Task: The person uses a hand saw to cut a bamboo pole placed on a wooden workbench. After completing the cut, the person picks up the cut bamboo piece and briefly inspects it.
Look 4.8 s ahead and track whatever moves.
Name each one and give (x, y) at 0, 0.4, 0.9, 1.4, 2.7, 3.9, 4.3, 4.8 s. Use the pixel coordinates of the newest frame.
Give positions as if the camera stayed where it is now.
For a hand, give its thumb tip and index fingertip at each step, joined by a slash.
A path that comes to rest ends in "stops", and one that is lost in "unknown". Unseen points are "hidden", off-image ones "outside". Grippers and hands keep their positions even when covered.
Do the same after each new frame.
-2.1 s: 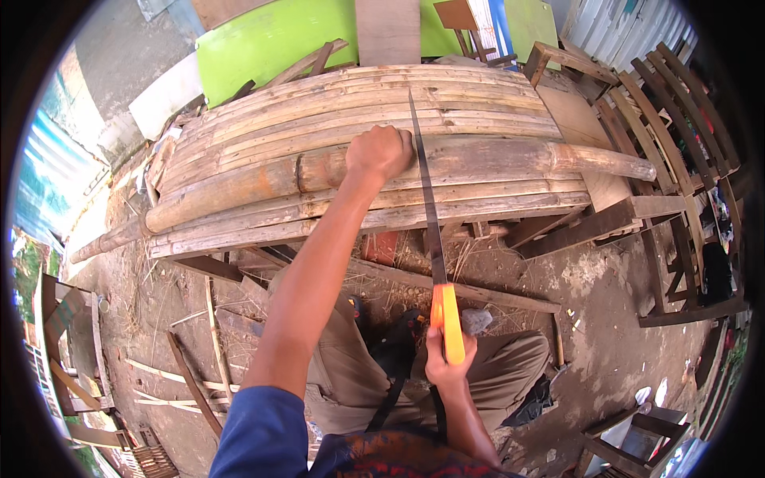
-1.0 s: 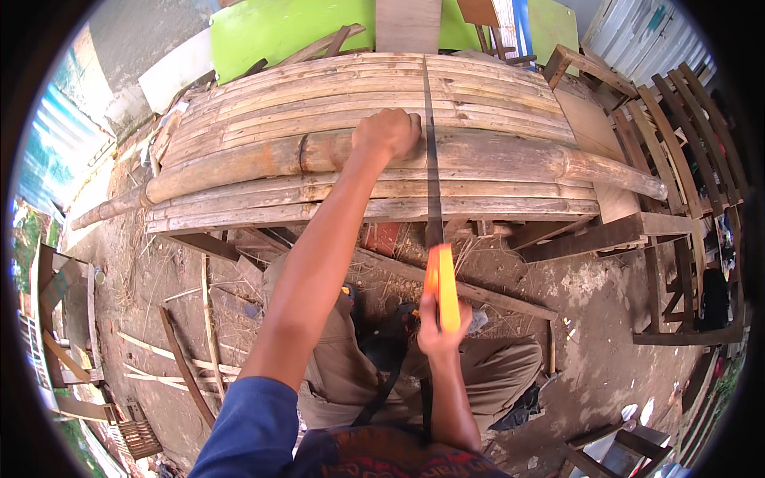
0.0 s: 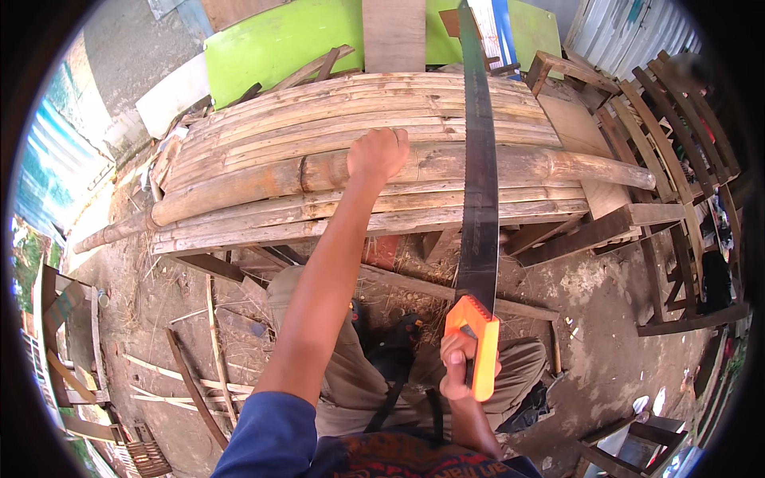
hand saw with orange handle: (478, 239) (442, 266) (441, 271) (456, 263) (445, 258) (434, 198) (444, 325) (441, 255)
long bamboo pole: (329, 171) (331, 174) (326, 176) (316, 176) (330, 196) stops
left hand: (398, 132)/(386, 151) (400, 134)/(387, 151) (400, 161)/(389, 151) (274, 160)/(264, 172) (409, 220)/(390, 173) (401, 171)/(384, 192) (399, 167)/(380, 187) (395, 169)/(384, 180)
right hand: (450, 340)/(451, 351) (432, 335)/(436, 346) (434, 332)/(437, 341) (454, 326)/(453, 337) (440, 326)/(437, 337) (428, 255)/(428, 272) (431, 379)/(434, 375) (435, 317)/(435, 324)

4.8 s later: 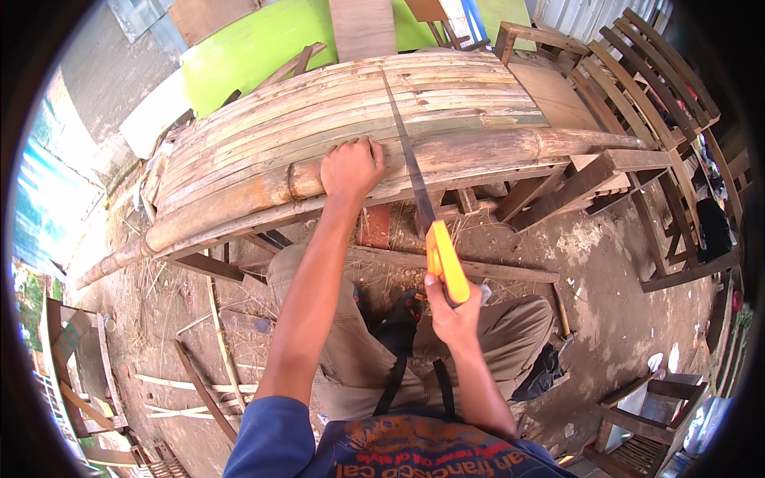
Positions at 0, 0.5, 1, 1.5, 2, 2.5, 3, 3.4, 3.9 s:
hand saw with orange handle: (427, 213) (447, 242) (469, 251) (450, 222) (441, 223) (442, 227) (463, 233) (447, 233) (432, 220)
long bamboo pole: (316, 177) (318, 174) (318, 175) (316, 170) (314, 159) (318, 159) (311, 152) stops
left hand: (375, 141)/(366, 155) (387, 144)/(365, 153) (399, 182)/(372, 149) (396, 177)/(373, 139) (396, 167)/(366, 134) (397, 167)/(366, 133) (388, 159)/(359, 123) (389, 157)/(358, 125) (377, 120)/(363, 128)
right hand: (429, 274)/(431, 282) (440, 321)/(442, 324) (456, 332)/(458, 336) (444, 300)/(446, 304) (441, 295)/(441, 302) (437, 298)/(440, 308) (449, 307)/(454, 311) (438, 304)/(441, 313) (433, 290)/(437, 302)

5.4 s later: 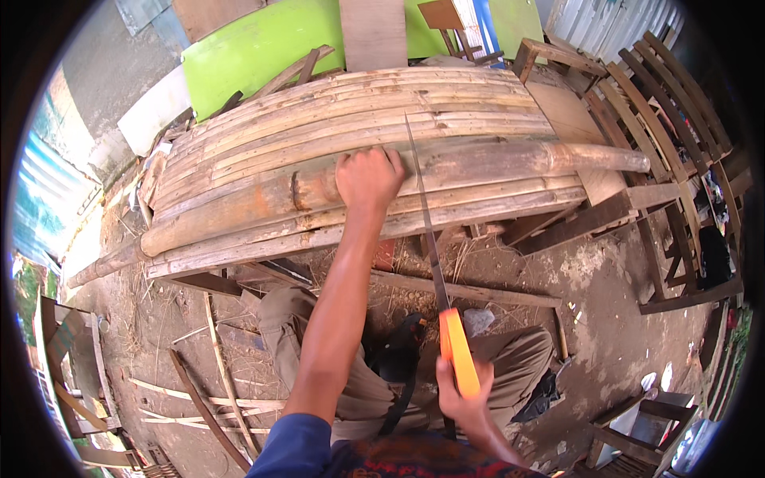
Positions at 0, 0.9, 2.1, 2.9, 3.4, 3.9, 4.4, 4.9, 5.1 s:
hand saw with orange handle: (439, 287) (425, 232) (454, 276) (433, 253) (430, 229) (443, 281) (468, 270) (430, 233) (439, 287)
long bamboo pole: (323, 186) (317, 179) (318, 202) (320, 213) (322, 209) (322, 202) (321, 200) (318, 199) (318, 191)
left hand: (387, 150)/(377, 164) (384, 144)/(369, 162) (409, 201)/(385, 166) (393, 168)/(379, 193) (393, 165)/(380, 190) (391, 152)/(376, 175) stops
right hand: (439, 340)/(440, 341) (418, 283)/(421, 289) (443, 348)/(445, 355) (425, 317)/(431, 332) (426, 292)/(428, 304) (437, 357)/(441, 360) (452, 344)/(455, 349) (424, 299)/(428, 303) (434, 349)/(438, 352)

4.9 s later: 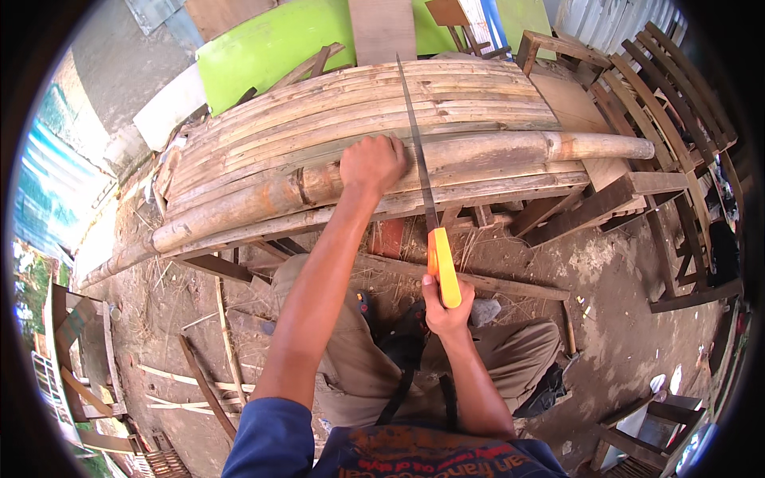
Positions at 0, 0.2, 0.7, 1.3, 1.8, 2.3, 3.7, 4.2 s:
hand saw with orange handle: (430, 213) (442, 269) (445, 287) (452, 277) (437, 216) (516, 259) (477, 291) (477, 291)
long bamboo pole: (325, 182) (324, 174) (323, 174) (332, 179) (328, 190) (327, 182) (243, 195) (241, 200)
short bamboo piece with cracked end: hidden hidden hidden hidden hidden hidden (544, 139) (601, 86)
left hand: (395, 135)/(382, 156) (394, 136)/(382, 155) (395, 137)/(381, 157) (399, 142)/(387, 161) (397, 149)/(385, 170) (398, 141)/(382, 158) (427, 187)/(384, 147) (429, 200)/(393, 154)
right hand: (425, 278)/(428, 282) (435, 330)/(439, 334) (440, 342)/(442, 342) (447, 336)/(447, 343) (435, 277)/(437, 288) (480, 318)/(479, 325) (580, 111)/(577, 126) (627, 33)/(637, 46)

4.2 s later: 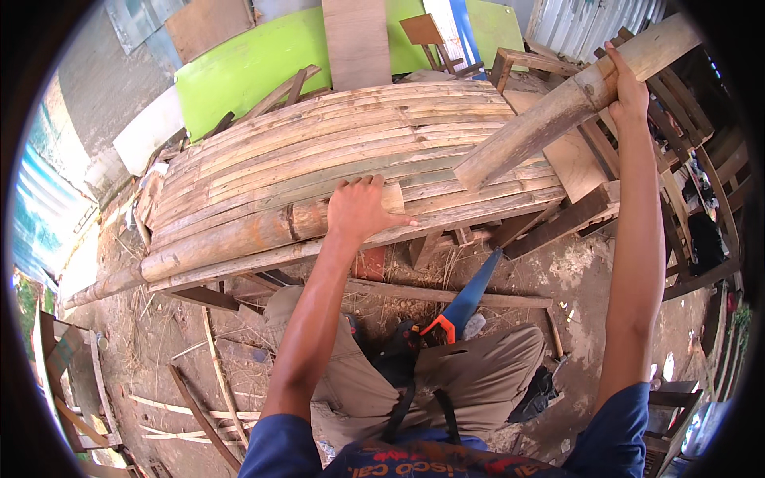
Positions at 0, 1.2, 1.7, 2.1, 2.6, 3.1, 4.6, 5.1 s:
long bamboo pole: (233, 239) (156, 337) (187, 324) stops
short bamboo piece with cracked end: (574, 102) (498, 255) (460, 179) (499, 180) (528, 180) (551, 200) (564, 266) (382, 178)
left hand: (412, 226)/(375, 184) (193, 333)/(183, 325) (317, 267)/(310, 252) (384, 281)/(377, 269) (376, 279)/(374, 270) (408, 271)/(396, 268) (481, 295)/(478, 255) (440, 239)/(406, 207)
right hand: (601, 48)/(610, 58) (471, 267)/(490, 248) (416, 259)/(440, 222) (445, 250)/(481, 216) (473, 238)/(503, 217) (488, 266)/(507, 247) (473, 301)/(485, 290) (418, 325)/(442, 303)

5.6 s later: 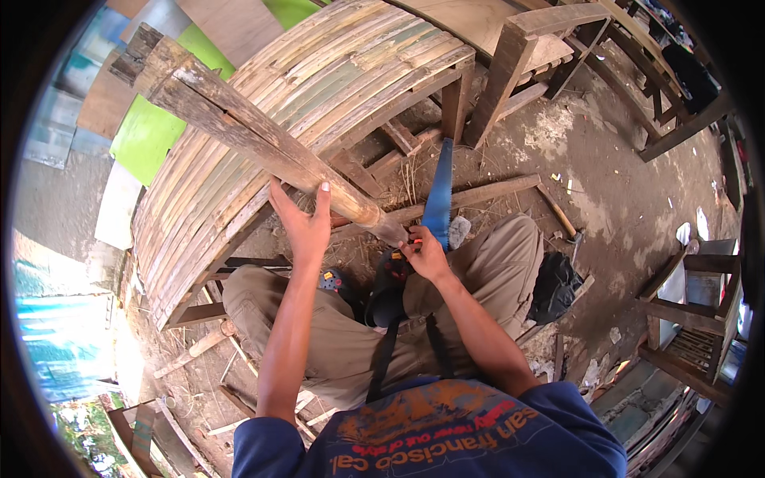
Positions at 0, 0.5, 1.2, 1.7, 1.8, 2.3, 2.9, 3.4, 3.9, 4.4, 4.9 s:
short bamboo piece with cracked end: (275, 153) (280, 172) (259, 162) (259, 162) (259, 162) (258, 157) (241, 206) (201, 221) (211, 204) (222, 192) (198, 209)
machete with wooden handle: hidden (545, 220) (545, 220) (517, 216) (522, 220) (522, 213) (562, 206) (509, 196) (335, 238) (201, 216) (281, 248)
left hand: (327, 185)/(275, 172) (378, 228)/(357, 196) (392, 250)/(388, 238) (350, 263)/(342, 253) (337, 255)/(324, 244) (321, 172)/(269, 169) (313, 214)/(274, 184) (267, 233)/(229, 204) (234, 222)/(205, 214) (243, 212)/(209, 222) (223, 235)/(208, 230)
right hand: (401, 244)/(414, 229) (476, 212)/(476, 214) (498, 252)/(499, 263) (474, 268)/(481, 276) (475, 270)/(482, 277) (477, 276)/(483, 282) (544, 239)/(548, 242) (504, 212)/(503, 219) (408, 248)/(412, 237) (333, 241)/(337, 225) (377, 239)/(381, 238)

